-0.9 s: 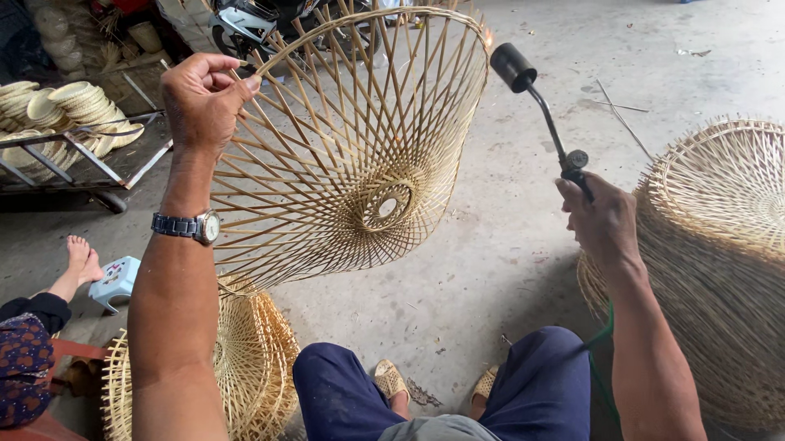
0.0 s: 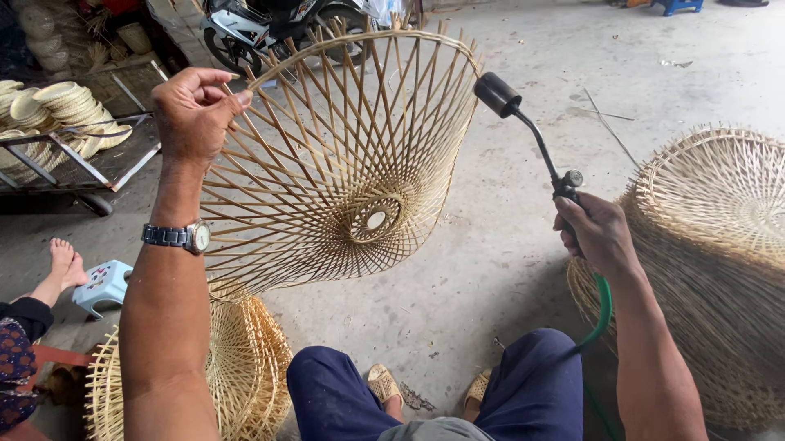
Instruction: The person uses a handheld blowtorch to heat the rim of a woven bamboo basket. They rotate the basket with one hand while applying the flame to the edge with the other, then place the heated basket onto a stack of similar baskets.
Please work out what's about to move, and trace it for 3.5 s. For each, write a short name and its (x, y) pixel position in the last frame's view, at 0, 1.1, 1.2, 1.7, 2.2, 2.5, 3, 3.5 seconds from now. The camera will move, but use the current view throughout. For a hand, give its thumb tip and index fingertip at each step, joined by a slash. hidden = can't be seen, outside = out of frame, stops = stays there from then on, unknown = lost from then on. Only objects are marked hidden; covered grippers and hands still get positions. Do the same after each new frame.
woven bamboo basket: (346, 174) (351, 183) (356, 183) (386, 179) (400, 163) (395, 161) (395, 156) (391, 148)
black handheld blowtorch with green hose: (552, 169) (567, 189) (561, 179) (495, 176) (478, 202) (476, 211) (484, 223) (490, 229)
left hand: (244, 88)/(231, 76) (257, 102)/(246, 92) (265, 107)/(255, 98) (315, 117)/(302, 107) (317, 116)/(304, 107) (314, 117)/(301, 108) (301, 114)/(288, 106) (280, 112)/(268, 105)
right hand: (562, 199)/(559, 219) (584, 206)/(576, 218) (577, 204)/(569, 216) (514, 212)/(516, 233) (492, 234)/(494, 248) (492, 242)/(495, 254) (500, 257)/(503, 274) (499, 263)/(498, 278)

